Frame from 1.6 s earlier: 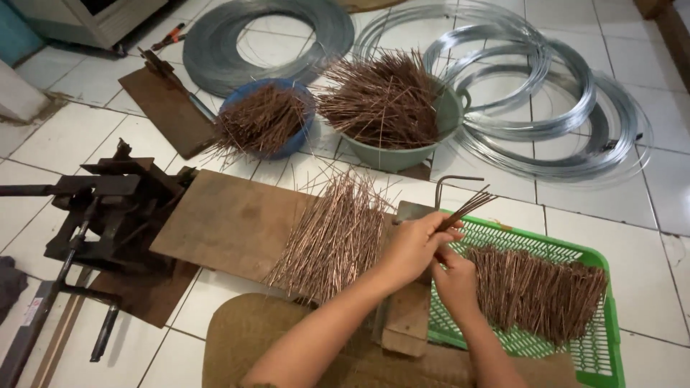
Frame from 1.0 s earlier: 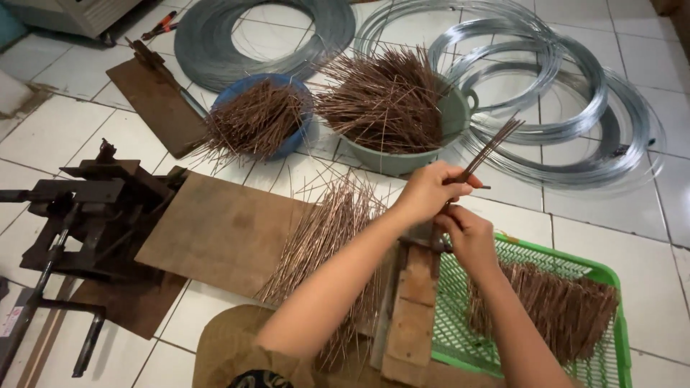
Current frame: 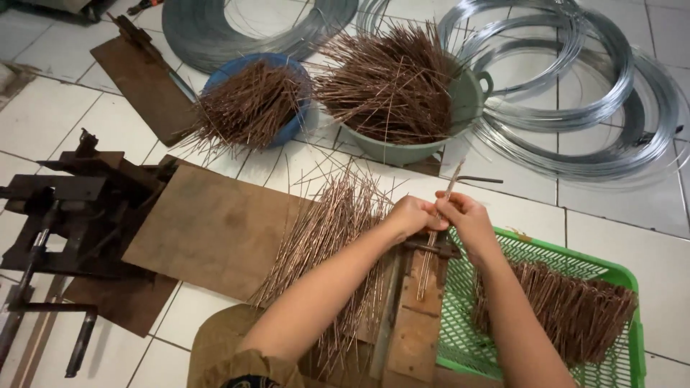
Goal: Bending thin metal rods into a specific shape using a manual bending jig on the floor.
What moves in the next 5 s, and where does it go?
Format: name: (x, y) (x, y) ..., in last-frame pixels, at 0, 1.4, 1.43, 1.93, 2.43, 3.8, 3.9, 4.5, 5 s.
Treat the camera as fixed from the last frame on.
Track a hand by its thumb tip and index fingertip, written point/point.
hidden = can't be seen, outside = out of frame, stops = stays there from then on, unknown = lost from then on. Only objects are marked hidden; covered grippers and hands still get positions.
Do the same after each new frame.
small bundle of copper rods: (437, 228) (435, 236) (435, 236) (432, 241) (434, 228) (428, 296) (427, 298) (423, 286) (428, 288)
left hand: (448, 227)/(442, 224) (436, 253)/(403, 217) (435, 263)/(400, 224) (435, 278)/(386, 239) (431, 272)/(389, 238) (434, 269)/(398, 239) (433, 268)/(394, 237) (429, 274)/(395, 233) (437, 271)/(426, 233)
right hand: (439, 196)/(436, 196) (431, 211)/(431, 207) (430, 212)/(431, 207) (457, 178)/(465, 178) (456, 151)/(476, 151) unknown

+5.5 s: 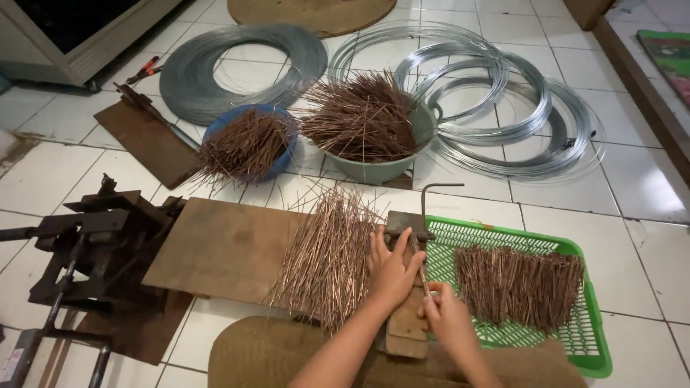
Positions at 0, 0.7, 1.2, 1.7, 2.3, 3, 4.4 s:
small bundle of copper rods: (423, 274) (416, 217) (523, 280) hidden hidden hidden hidden
left hand: (422, 251)/(408, 227) (402, 258)/(388, 225) (403, 257)/(387, 226) (341, 252)/(323, 236) (332, 254)/(329, 256) (320, 246)/(321, 250) (296, 226)/(304, 228)
right hand: (423, 300)/(425, 292) (419, 240)/(417, 240) (517, 306)/(517, 316) (500, 302)/(509, 316) (492, 300)/(506, 315) (484, 297)/(494, 306) (476, 300)/(480, 301)

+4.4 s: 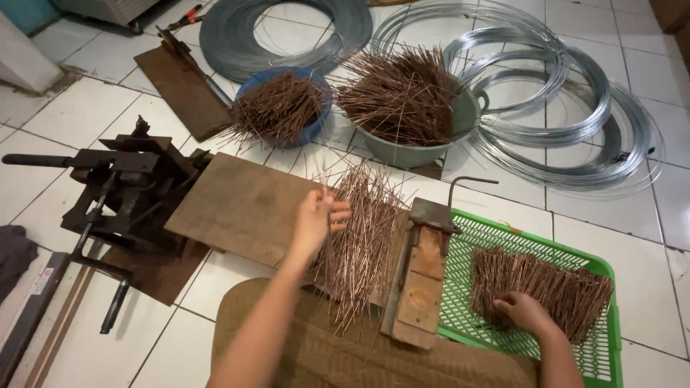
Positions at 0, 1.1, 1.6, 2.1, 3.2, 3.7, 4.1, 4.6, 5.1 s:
small bundle of copper rods: (326, 205) (442, 207) (428, 227) (468, 212) (461, 167) (444, 193) (438, 221) (437, 225) (438, 218)
left hand: (328, 197)/(335, 200) (449, 216)/(458, 216) (431, 210)/(438, 205) (476, 233)/(483, 218) (472, 167)/(468, 161) (454, 192)/(451, 189) (449, 209)/(445, 205) (445, 216)/(444, 212) (440, 237)/(412, 206)
right hand: (493, 303)/(496, 304) (439, 258)/(432, 251) (442, 265)/(427, 260) (445, 259)/(440, 265) (443, 193)/(444, 197) (444, 200)/(440, 210) (440, 186)/(440, 185) (437, 192)/(439, 192) (436, 191)/(435, 189)

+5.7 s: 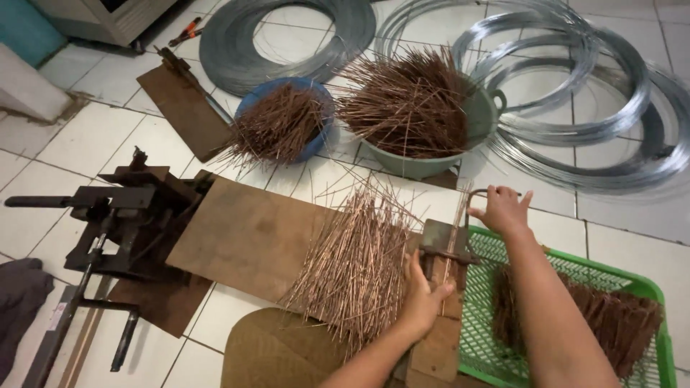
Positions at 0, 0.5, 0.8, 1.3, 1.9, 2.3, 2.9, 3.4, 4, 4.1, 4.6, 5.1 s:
small bundle of copper rods: (453, 244) (457, 234) (443, 264) (448, 283) (446, 282) (444, 281) (446, 285) (459, 285) (467, 230) (506, 233) hidden hidden
L-shaped metal lever of the bending jig: (467, 213) (487, 190) (503, 228) (509, 265) (514, 300) (478, 198) (469, 207) stops
left hand: (453, 282)/(414, 247) (451, 276)/(411, 244) (446, 270)/(417, 243) (460, 277)/(423, 243) (458, 274)/(417, 240) (453, 278)/(429, 268) (456, 274)/(443, 283) (462, 283)/(456, 287) (433, 278)/(430, 252) (432, 277)/(430, 252) (409, 284)/(410, 259) (351, 309)/(343, 302)
right hand: (467, 205)/(492, 184) (484, 149)/(528, 136) (541, 214)/(605, 239) unknown

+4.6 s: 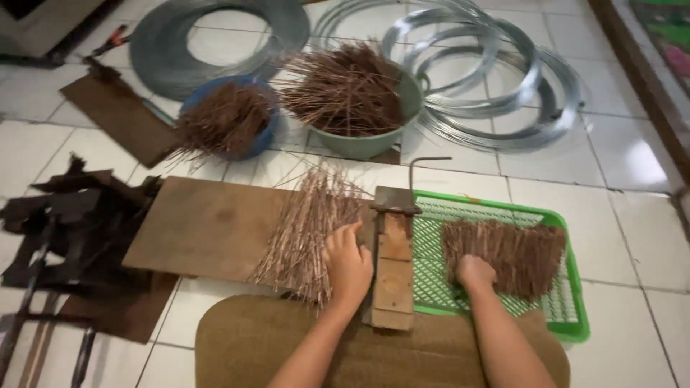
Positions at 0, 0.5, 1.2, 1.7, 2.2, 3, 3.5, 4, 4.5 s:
small bundle of copper rods: hidden hidden hidden hidden hidden (346, 170) (386, 195) (371, 190) (359, 208)
left hand: (360, 249)/(358, 226) (312, 286)/(303, 281) (331, 253)/(312, 242) (311, 245)/(305, 245) (299, 244)/(296, 250) (378, 210)/(386, 207) (399, 221)/(402, 217) (389, 209)/(394, 202) (365, 198)/(365, 183)
right hand: (465, 269)/(467, 276) (456, 266)/(469, 282) (444, 267)/(454, 268) (442, 265)/(449, 265) (440, 267)/(447, 264) (439, 269)/(444, 264) (437, 266)/(439, 257) (437, 242)/(429, 239) (417, 266)/(408, 250)

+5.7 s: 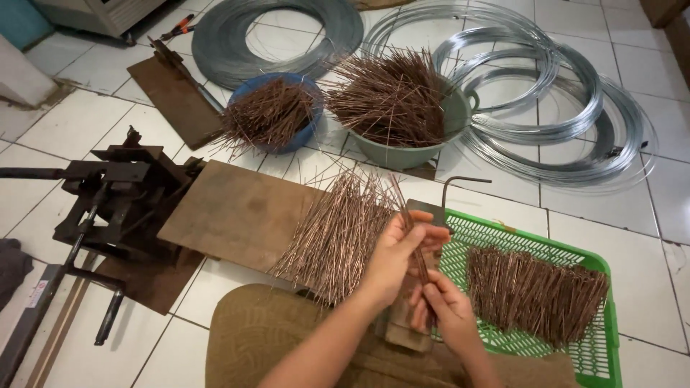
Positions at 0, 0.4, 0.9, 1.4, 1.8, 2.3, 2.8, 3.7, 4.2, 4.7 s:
small bundle of copper rods: (415, 248) (411, 258) (430, 268) (462, 217) (460, 221) (484, 163) (452, 174) (427, 220) (428, 224) (429, 216)
left hand: (423, 231)/(433, 224) (412, 248)/(423, 235) (440, 261)/(450, 259) (459, 234)/(467, 226) (456, 230)/(464, 232) (485, 174)/(481, 172) (468, 164)/(462, 166) (438, 207)/(435, 207) (439, 212)/(434, 214) (428, 248)/(393, 211)
right hand: (425, 288)/(413, 277) (436, 303)/(429, 284) (438, 304)/(419, 305) (445, 250)/(444, 263) (441, 252)/(441, 249) (450, 196)/(446, 196) (441, 190)/(439, 191) (431, 188)/(433, 186) stops

